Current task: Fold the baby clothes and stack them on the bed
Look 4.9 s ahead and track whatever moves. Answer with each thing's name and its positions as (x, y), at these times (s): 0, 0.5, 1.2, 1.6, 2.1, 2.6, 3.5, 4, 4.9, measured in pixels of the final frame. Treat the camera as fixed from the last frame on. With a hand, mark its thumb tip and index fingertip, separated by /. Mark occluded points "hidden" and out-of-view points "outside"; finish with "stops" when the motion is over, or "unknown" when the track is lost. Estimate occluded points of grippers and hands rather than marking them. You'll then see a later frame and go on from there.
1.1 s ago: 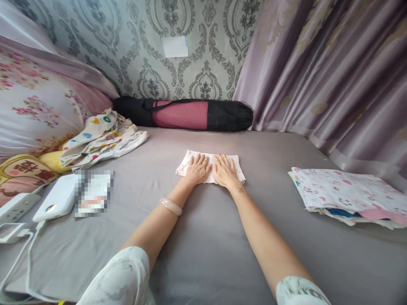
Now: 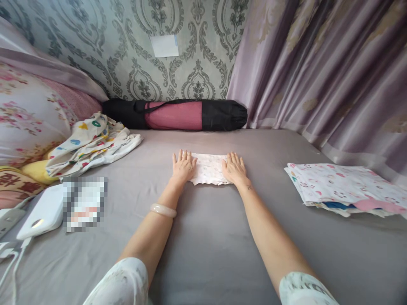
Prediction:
left hand: (196, 160)/(191, 154) (189, 156)/(186, 152) (179, 156)/(181, 152) (174, 156)/(177, 151) (169, 154)/(172, 150) (178, 154)/(181, 148) (201, 162)/(199, 155) stops
right hand: (223, 161)/(228, 155) (218, 160)/(223, 154) (200, 160)/(206, 154) unknown

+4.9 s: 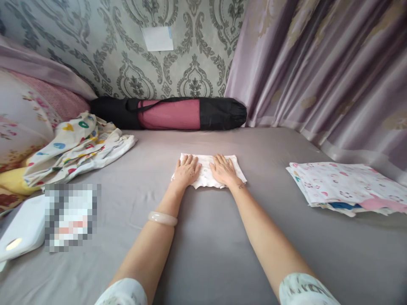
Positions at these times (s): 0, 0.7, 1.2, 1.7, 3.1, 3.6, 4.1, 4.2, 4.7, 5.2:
pale pink baby shorts: (207, 170) (207, 170) (207, 170) (207, 170) (206, 172) (204, 172) (273, 169) (298, 170) (339, 175) (339, 180)
left hand: (200, 166)/(198, 159) (181, 161)/(184, 152) (177, 155)/(178, 150) (196, 163)/(195, 156) (183, 167)/(179, 168) (187, 163)/(183, 163) (259, 154)/(253, 154) (281, 157)/(274, 156) (329, 167)/(323, 168) (325, 175)/(315, 172)
right hand: (211, 164)/(213, 157) (193, 163)/(197, 156) (177, 169)/(182, 158) (221, 162)/(224, 154) (232, 169)/(234, 169) (236, 172)/(235, 171) (339, 171)/(334, 169) (373, 171)/(368, 170) outside unknown

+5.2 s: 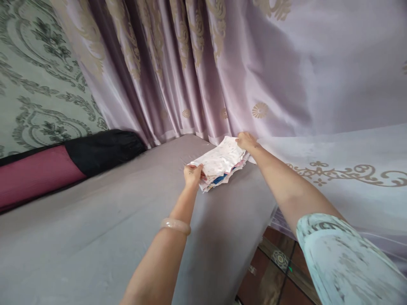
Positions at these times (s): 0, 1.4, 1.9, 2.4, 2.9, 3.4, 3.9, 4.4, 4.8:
pale pink baby shorts: (219, 158) (204, 166) stops
white baby shirt with colorful letters: outside outside outside outside outside outside outside outside (52, 230)
left hand: (201, 164)/(197, 164) (184, 186)/(177, 178) (128, 218)/(122, 210) (59, 251)/(54, 244) (32, 264)/(43, 256) unknown

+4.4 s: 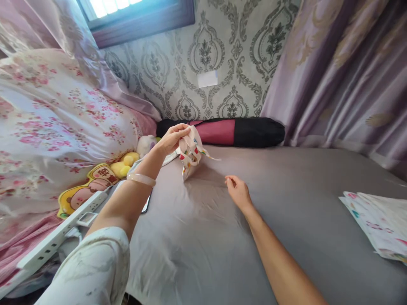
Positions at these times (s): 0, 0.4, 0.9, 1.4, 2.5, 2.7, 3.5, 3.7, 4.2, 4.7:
white baby shirt with colorful letters: (191, 151) (211, 167) (245, 187) (255, 199) (261, 197) (256, 192) (247, 162) (253, 154) (247, 141) (242, 161)
left hand: (192, 130)/(190, 130) (229, 137)/(225, 139) (229, 170)/(237, 155) (264, 164)/(260, 165) (238, 194)/(238, 196) (231, 187)/(227, 189) (190, 93)/(196, 100) (194, 106)/(198, 111) (142, 108)/(154, 103) unknown
right hand: (228, 178)/(224, 179) (223, 174)/(231, 161) (281, 161)/(274, 159) (295, 170)/(287, 171) (302, 182)/(294, 178) (299, 181)/(293, 177) outside/(385, 85) (380, 80)/(364, 91) unknown

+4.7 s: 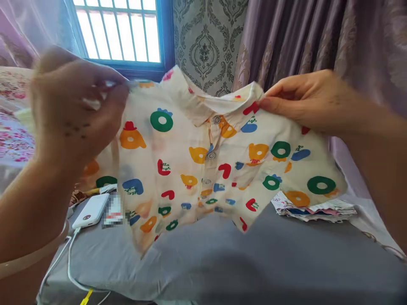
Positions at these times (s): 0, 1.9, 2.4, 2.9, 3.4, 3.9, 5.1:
white baby shirt with colorful letters: (207, 165) (204, 196) (203, 200) (202, 201) (204, 201) stops
left hand: (120, 92)/(123, 83) (175, 175)/(169, 177) (170, 174)/(168, 177) (190, 170)/(189, 173) (199, 170)/(197, 171) (196, 169)/(191, 170) (188, 190)/(186, 185)
right hand: (265, 108)/(256, 109) (228, 172)/(232, 179) (237, 177)/(237, 178) (216, 172)/(215, 174) (213, 172)/(211, 173) (214, 172)/(215, 173) (222, 184)/(222, 180)

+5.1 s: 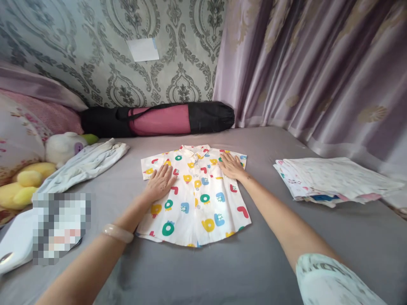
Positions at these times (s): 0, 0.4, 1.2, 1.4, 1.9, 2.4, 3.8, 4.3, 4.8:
left hand: (174, 178)/(172, 168) (225, 206)/(220, 196) (248, 220)/(249, 223) (247, 214)/(251, 215) (238, 198)/(237, 201) (238, 203)/(222, 187) (156, 210)/(148, 214) (148, 209)/(142, 213) (183, 207)/(181, 194)
right hand: (219, 162)/(219, 155) (242, 155)/(244, 154) (241, 155)/(240, 152) (242, 154)/(240, 152) (246, 154)/(245, 152) (212, 160)/(214, 152) (169, 211)/(170, 194) (162, 221)/(166, 200) (189, 204)/(190, 185)

